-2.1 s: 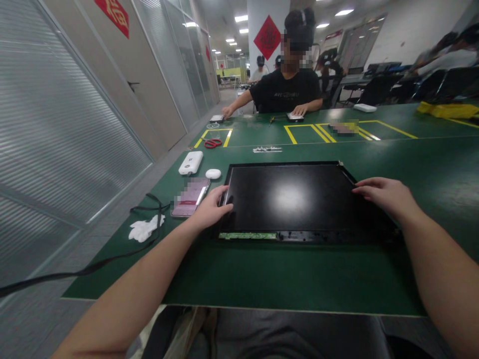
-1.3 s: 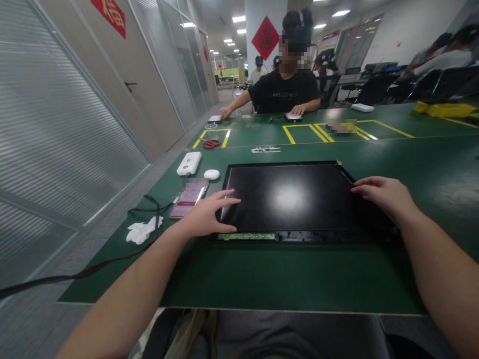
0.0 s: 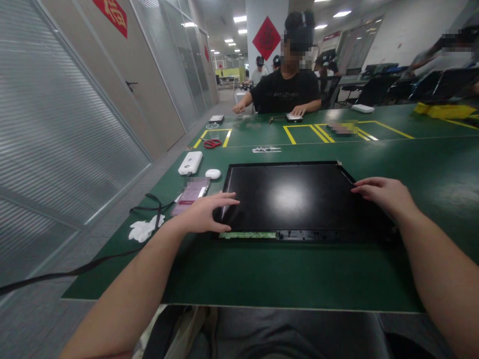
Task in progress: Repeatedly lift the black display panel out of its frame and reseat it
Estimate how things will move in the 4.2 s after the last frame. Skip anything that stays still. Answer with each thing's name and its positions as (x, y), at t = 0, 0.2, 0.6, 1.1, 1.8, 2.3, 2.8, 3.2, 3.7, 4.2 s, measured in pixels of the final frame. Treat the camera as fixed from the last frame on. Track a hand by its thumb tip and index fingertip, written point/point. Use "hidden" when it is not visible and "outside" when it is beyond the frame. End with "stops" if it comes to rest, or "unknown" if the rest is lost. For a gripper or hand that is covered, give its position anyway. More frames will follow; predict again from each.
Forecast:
left hand: (229, 230)/(239, 203) (228, 229)/(239, 204) (228, 229)/(238, 205) (229, 201)/(226, 190) (223, 202)/(225, 198) (223, 203)/(226, 197) (223, 203)/(226, 197) (222, 202)/(228, 198) (225, 200)/(231, 190) (227, 193)/(226, 188)

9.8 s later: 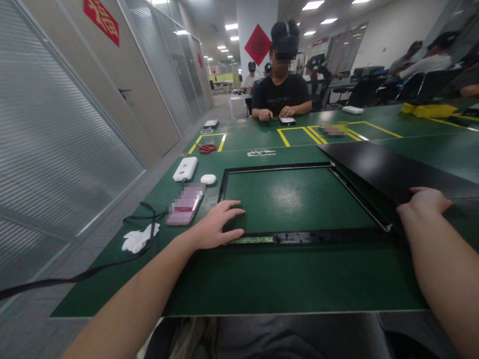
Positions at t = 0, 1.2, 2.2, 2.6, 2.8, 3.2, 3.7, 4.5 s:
black display panel: hidden (394, 163) (283, 183) (276, 190) (274, 192) (281, 195) (285, 196) (287, 196)
left hand: (242, 232)/(246, 214) (240, 223)/(244, 208) (209, 190)/(210, 182) (208, 189)/(203, 182) (210, 189)/(205, 182) (221, 195)/(214, 187) (222, 196)/(219, 187) (224, 196)/(223, 190)

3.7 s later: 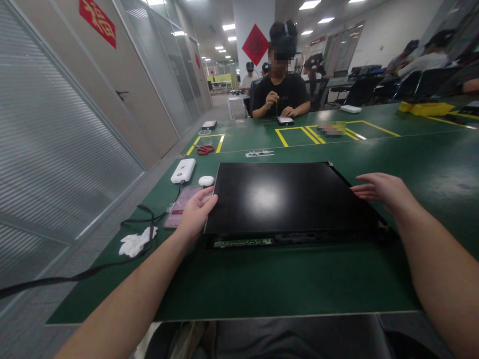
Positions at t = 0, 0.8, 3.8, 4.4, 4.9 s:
left hand: (220, 197)/(217, 188) (222, 198)/(221, 191) (227, 208)/(224, 192) (232, 215)/(228, 201) (231, 218)/(228, 202)
right hand: (357, 181)/(357, 179) (353, 183)/(353, 182) (352, 187)/(350, 187) stops

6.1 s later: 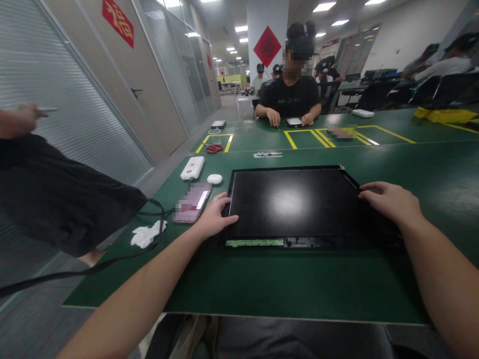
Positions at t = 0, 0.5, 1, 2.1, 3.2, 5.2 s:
black display panel: (298, 202) (297, 202) (297, 203) (296, 199) (293, 196) (296, 188)
left hand: (238, 218)/(235, 202) (237, 219)/(236, 201) (231, 211)/(231, 195) (230, 204)/(230, 187) (233, 201)/(235, 192) (240, 207)/(236, 183)

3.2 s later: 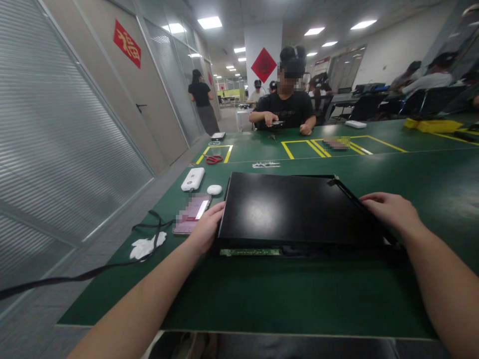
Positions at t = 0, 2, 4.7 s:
black display panel: (292, 206) (295, 199) (407, 183)
left hand: (233, 212)/(234, 203) (239, 219)/(236, 194) (224, 223)/(234, 212)
right hand: (364, 202)/(361, 203) (357, 199)/(357, 201) (426, 203)/(435, 202)

